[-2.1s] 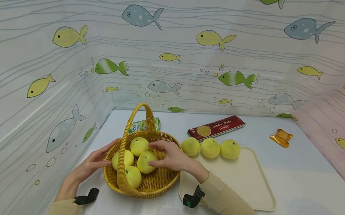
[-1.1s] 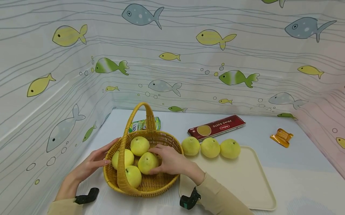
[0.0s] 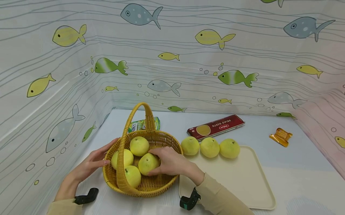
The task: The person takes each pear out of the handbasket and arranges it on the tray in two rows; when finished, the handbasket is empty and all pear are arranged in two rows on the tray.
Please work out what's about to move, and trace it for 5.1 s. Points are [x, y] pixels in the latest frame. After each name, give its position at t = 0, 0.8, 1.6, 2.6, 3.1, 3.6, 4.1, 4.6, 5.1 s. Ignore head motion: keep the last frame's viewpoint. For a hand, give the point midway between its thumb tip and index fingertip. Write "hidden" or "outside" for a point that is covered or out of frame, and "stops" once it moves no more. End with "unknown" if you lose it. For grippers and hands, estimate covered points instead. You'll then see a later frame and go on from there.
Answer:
yellow-green pear: [149, 164] [149, 164] [158, 150] [175, 136] [188, 134] [209, 137] [229, 138] [248, 139] [253, 140]
right hand: [143, 167] [143, 166] [154, 149] [173, 136] [186, 133] [207, 136] [228, 137] [248, 137] [253, 139]

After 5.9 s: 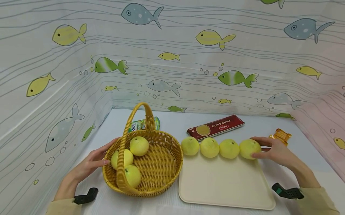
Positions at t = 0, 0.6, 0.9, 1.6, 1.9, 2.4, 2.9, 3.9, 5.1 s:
right hand: [248, 146] [248, 147] [248, 148] [248, 148] [248, 148] [252, 143] [241, 136] [149, 143] [137, 147]

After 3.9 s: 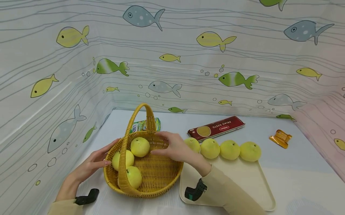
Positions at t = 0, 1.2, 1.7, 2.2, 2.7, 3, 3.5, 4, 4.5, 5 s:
yellow-green pear: [140, 147] [142, 149] [142, 150] [142, 149] [142, 149] [145, 151] [161, 145] [182, 146] [193, 151] [195, 161]
right hand: [150, 144] [138, 148] [138, 148] [137, 149] [138, 149] [141, 151] [158, 145] [179, 145] [192, 151] [193, 161]

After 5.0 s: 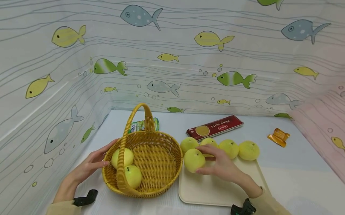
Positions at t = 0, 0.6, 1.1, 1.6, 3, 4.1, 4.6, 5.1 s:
right hand: [192, 161] [190, 165] [190, 166] [190, 166] [190, 155] [129, 171] [129, 178] [129, 178]

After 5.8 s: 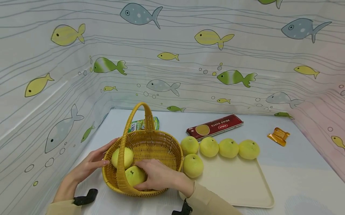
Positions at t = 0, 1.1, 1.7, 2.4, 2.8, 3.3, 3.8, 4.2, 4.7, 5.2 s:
yellow-green pear: [135, 177] [175, 151] [211, 154] [214, 167] stops
right hand: [130, 179] [173, 151] [210, 153] [212, 166] [212, 166] [214, 164] [205, 147] [162, 150] [123, 154] [120, 161]

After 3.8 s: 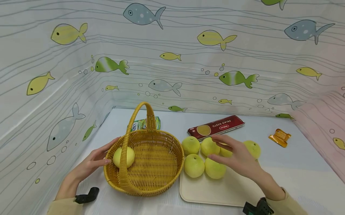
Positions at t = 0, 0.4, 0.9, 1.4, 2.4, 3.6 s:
yellow-green pear: [124, 158] [124, 158] [124, 158] [123, 162] [139, 154] [230, 149]
right hand: [207, 148] [163, 150] [125, 154] [122, 160] [136, 153] [230, 149]

